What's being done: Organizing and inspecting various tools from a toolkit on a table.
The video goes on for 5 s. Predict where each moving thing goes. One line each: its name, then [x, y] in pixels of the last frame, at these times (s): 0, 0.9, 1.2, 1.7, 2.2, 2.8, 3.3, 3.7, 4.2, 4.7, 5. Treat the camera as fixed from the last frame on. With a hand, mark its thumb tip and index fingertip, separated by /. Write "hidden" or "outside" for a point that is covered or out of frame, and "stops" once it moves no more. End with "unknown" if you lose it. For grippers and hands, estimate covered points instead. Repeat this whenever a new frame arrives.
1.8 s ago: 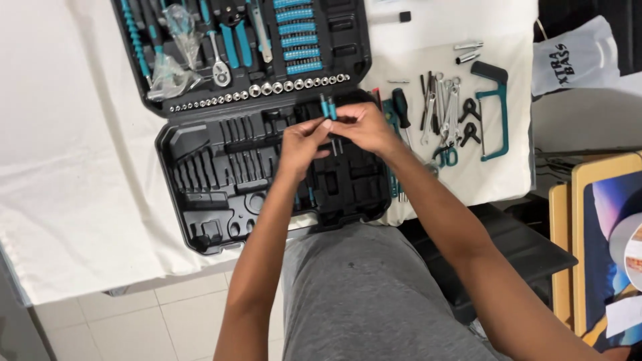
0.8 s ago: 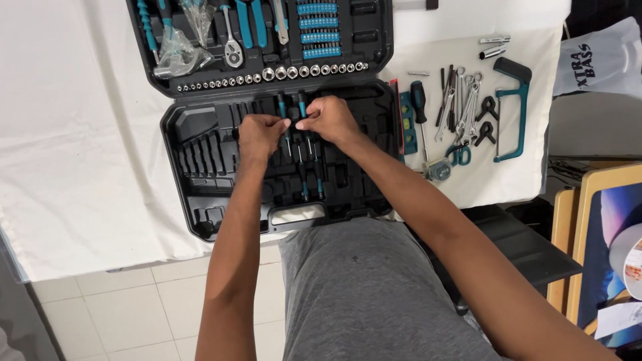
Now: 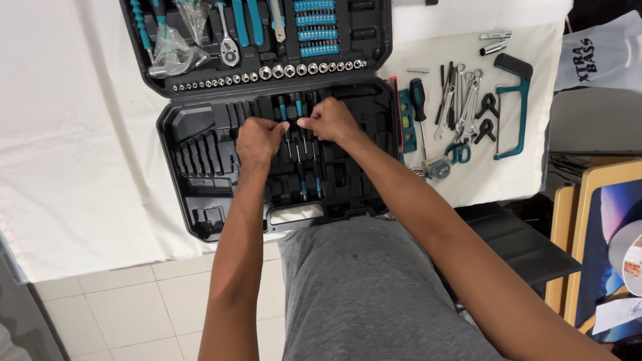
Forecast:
large black and teal screwdriver: [420, 117] [420, 117] [420, 117] [420, 117] [426, 113] [360, 114] [317, 126] stops
left hand: [288, 124]/[279, 129] [286, 123]/[277, 132] [288, 126]/[279, 126] [293, 125]/[285, 123] [298, 126]/[291, 123] [300, 131]/[282, 119] [318, 141]/[287, 115] [316, 146]/[290, 116] [320, 166]/[290, 123] [315, 164]/[291, 123] [317, 163]/[291, 118]
right hand: [299, 122]/[313, 128] [298, 123]/[313, 130] [298, 120]/[312, 127] [348, 107]/[351, 103] [412, 104]/[431, 87] [358, 103]/[361, 95] [314, 117]/[322, 99] [311, 121]/[324, 99] [314, 130]/[322, 94] [310, 131]/[322, 101] [310, 129]/[321, 99]

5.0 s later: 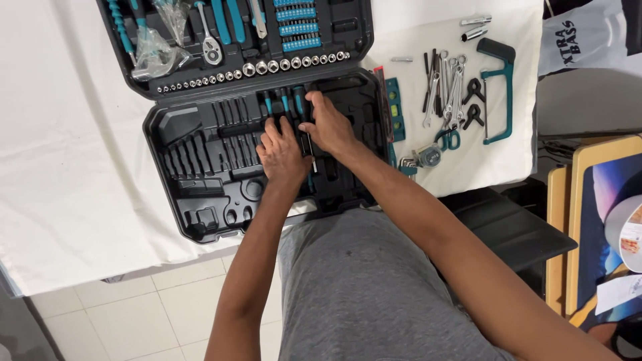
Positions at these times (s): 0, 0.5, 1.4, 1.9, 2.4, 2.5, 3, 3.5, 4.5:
steel ruler in red sleeve: [384, 106] [384, 106] [381, 107] [384, 108] [392, 101] [394, 98] [330, 117] [249, 159] [250, 171]
left hand: [310, 160]/[281, 117] [315, 161]/[290, 118] [323, 163]/[295, 121] [325, 163]/[297, 121] [325, 164]/[296, 123] [325, 162]/[296, 123] [273, 126]/[269, 117] [224, 158]/[224, 156] [227, 175]/[217, 178]
right hand: [301, 127]/[310, 96] [305, 143]/[306, 113] [384, 122]/[391, 109] [388, 123]/[392, 110] [398, 116]/[397, 108] [401, 113]/[400, 106] [351, 121]/[344, 115] [276, 155]/[266, 151] [305, 145]/[300, 135]

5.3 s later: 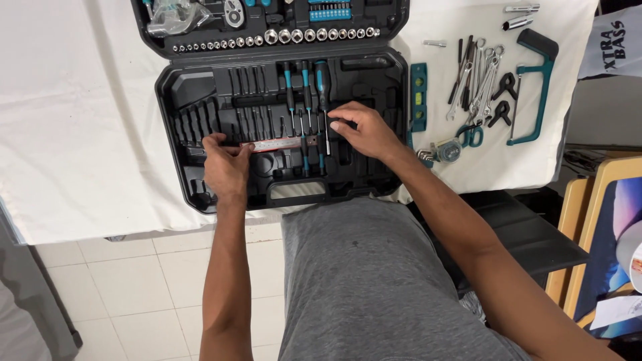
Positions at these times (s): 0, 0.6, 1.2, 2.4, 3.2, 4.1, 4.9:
thin blade in clear plastic wrap: hidden hidden hidden [404, 114] [427, 66] [359, 99] [359, 102]
left hand: [252, 147]/[223, 140] [280, 136]/[256, 124] [372, 140]/[357, 111] [388, 147]/[378, 101] [391, 123]/[375, 95] [362, 99]/[367, 102] [354, 99]/[360, 107]
right hand: [333, 125]/[328, 115] [394, 106]/[394, 95] [436, 104]/[437, 94] [404, 115]/[407, 112] [437, 89]/[433, 88] [376, 81]/[384, 58] [380, 92]/[375, 86]

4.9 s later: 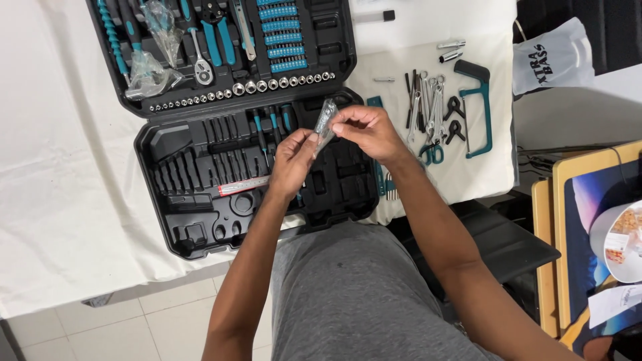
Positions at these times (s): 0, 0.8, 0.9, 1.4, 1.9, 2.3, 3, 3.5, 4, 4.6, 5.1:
thin blade in clear plastic wrap: [319, 137] [321, 145] [317, 155] [318, 159] [318, 149] [321, 161] [308, 134] [281, 143] [220, 149] [231, 148] [234, 147]
left hand: [315, 136]/[322, 142] [317, 138]/[322, 159] [317, 139]/[323, 162] [317, 144]/[321, 168] [318, 141]/[325, 160] [321, 145]/[338, 163] [306, 137]/[304, 128] [281, 146]/[278, 137] [195, 153]/[193, 148] [215, 151]/[211, 147] [215, 155]/[206, 156]
right hand: [336, 127]/[331, 122] [332, 130]/[324, 121] [333, 132]/[325, 127] [338, 132]/[334, 123] [331, 138]/[326, 128] [329, 140]/[323, 138] [309, 141]/[308, 130] [284, 153]/[285, 145] [299, 131]/[298, 115] [309, 145]/[309, 133] [311, 151]/[309, 139]

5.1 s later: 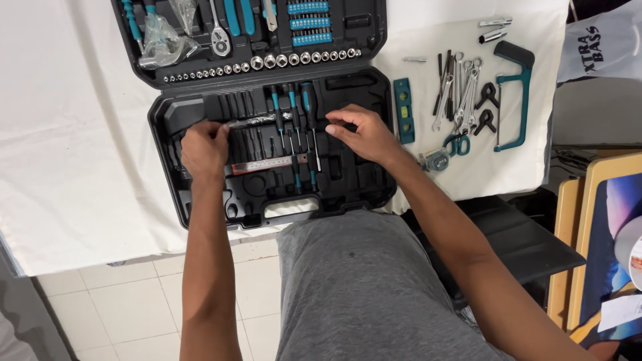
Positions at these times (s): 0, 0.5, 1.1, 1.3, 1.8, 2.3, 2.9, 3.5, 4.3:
left hand: [228, 128]/[218, 128] [235, 135]/[227, 125] [317, 140]/[303, 118] [347, 143]/[334, 119] [358, 147]/[349, 126] [358, 152]/[346, 132] stops
right hand: [328, 131]/[327, 118] [331, 138]/[329, 125] [349, 132]/[348, 116] [368, 125]/[370, 107] [444, 109]/[453, 97] [455, 102]/[467, 104] [460, 103]/[466, 99] [463, 103]/[468, 97] [466, 96]/[470, 90]

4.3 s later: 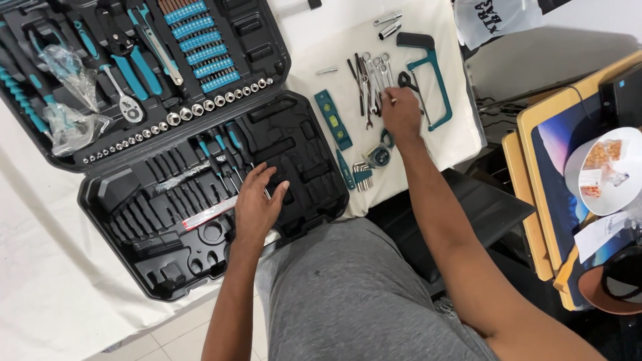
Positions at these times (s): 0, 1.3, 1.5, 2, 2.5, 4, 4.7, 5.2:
large silver combination wrench: [392, 87] [389, 86] [389, 82] [325, 112] [230, 157] [140, 212] [148, 214] [151, 210]
left hand: [287, 184]/[271, 168] [307, 173]/[293, 156] [306, 172]/[293, 155] [288, 164]/[287, 153] [233, 192]/[236, 177] [160, 235]/[159, 227] [161, 234]/[146, 226] [169, 238]/[149, 231]
right hand: [384, 97]/[385, 91] [386, 93]/[393, 87] [387, 88]/[390, 84] [329, 119]/[328, 111] [236, 166]/[231, 155] [145, 222]/[142, 202] [162, 219]/[147, 195] [168, 227]/[145, 193]

